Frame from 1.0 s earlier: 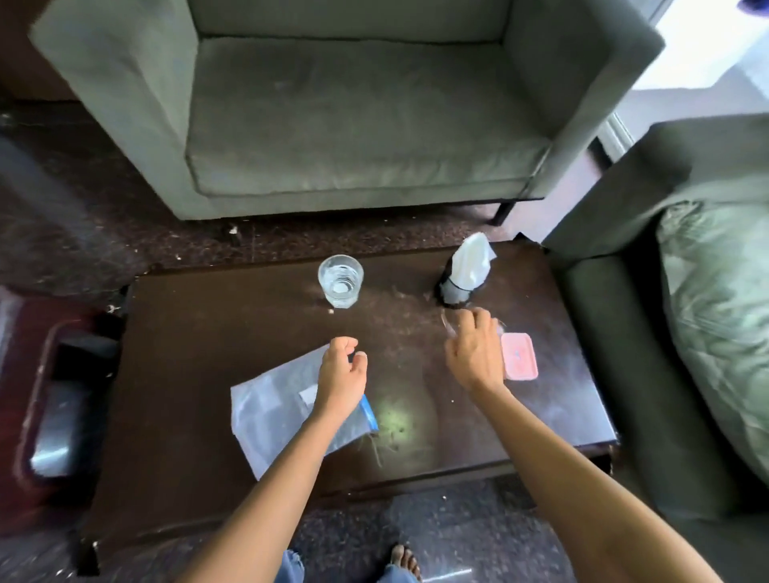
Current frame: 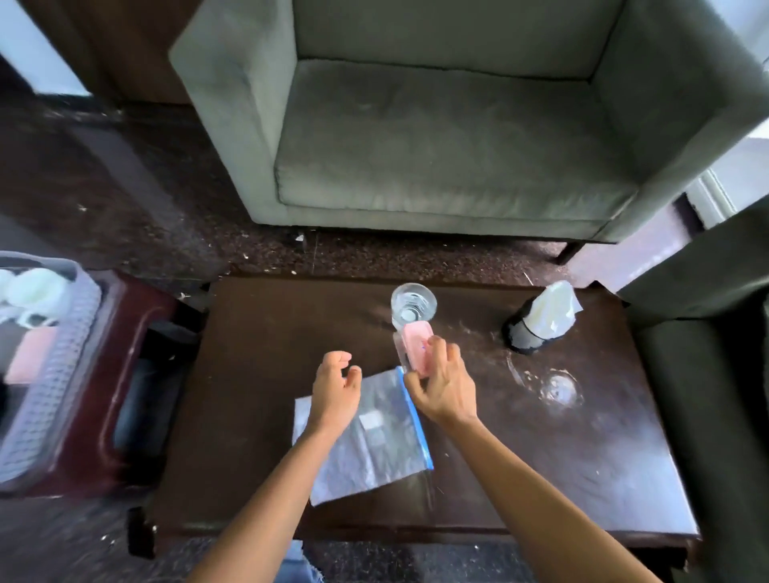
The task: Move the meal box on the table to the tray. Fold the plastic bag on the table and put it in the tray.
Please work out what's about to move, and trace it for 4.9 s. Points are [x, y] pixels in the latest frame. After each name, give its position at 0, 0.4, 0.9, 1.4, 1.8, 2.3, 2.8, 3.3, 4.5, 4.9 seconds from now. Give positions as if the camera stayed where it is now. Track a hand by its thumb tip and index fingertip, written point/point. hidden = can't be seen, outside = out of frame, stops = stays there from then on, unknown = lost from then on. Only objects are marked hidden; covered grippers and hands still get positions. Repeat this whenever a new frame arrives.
pink meal box: [417, 347] [231, 259] [18, 321] [20, 353] [23, 346] stops
clear plastic bag with blue zipper: [363, 435] [363, 435] [363, 435] [363, 435] [363, 435] [363, 435] [367, 432] [368, 428] [374, 431] [385, 426]
left hand: [351, 367]/[347, 357] [200, 335]/[198, 326] [94, 375]/[97, 368] [87, 400]/[90, 393] [92, 382]/[93, 374] [221, 376]/[224, 357] [328, 481]/[323, 430] [337, 462]/[329, 415] [336, 431]/[309, 426] [390, 427]/[388, 402]
right hand: [412, 373]/[428, 351] [243, 291]/[256, 249] [72, 312]/[3, 290] [47, 317]/outside [51, 286]/outside [257, 311]/[244, 268] [352, 437]/[337, 396] [350, 444]/[348, 416] [360, 461]/[361, 430] [397, 427]/[392, 415]

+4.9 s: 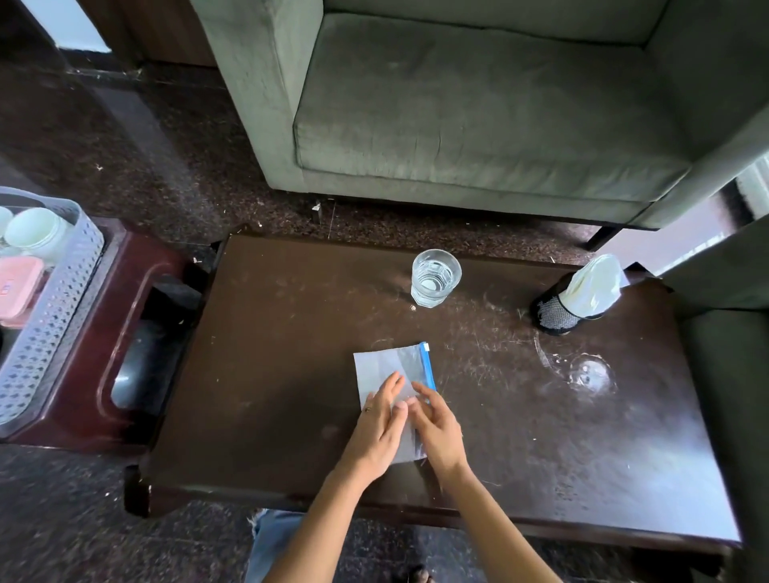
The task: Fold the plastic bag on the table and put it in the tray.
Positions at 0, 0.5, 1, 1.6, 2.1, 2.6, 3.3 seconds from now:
clear plastic bag with blue zipper: [395, 400] [430, 406] [437, 406] [421, 392] [327, 320] [171, 267] [70, 250]
left hand: [403, 400]/[401, 374] [419, 428]/[407, 387] [435, 420]/[435, 371] [415, 360]/[392, 339] [277, 272]/[285, 273] [13, 205]/[58, 214] outside
right hand: [410, 401]/[405, 388] [452, 404]/[444, 399] [472, 409]/[473, 410] [435, 384]/[433, 383] [310, 311]/[321, 291] [147, 259]/[148, 234] [43, 208]/[47, 195]

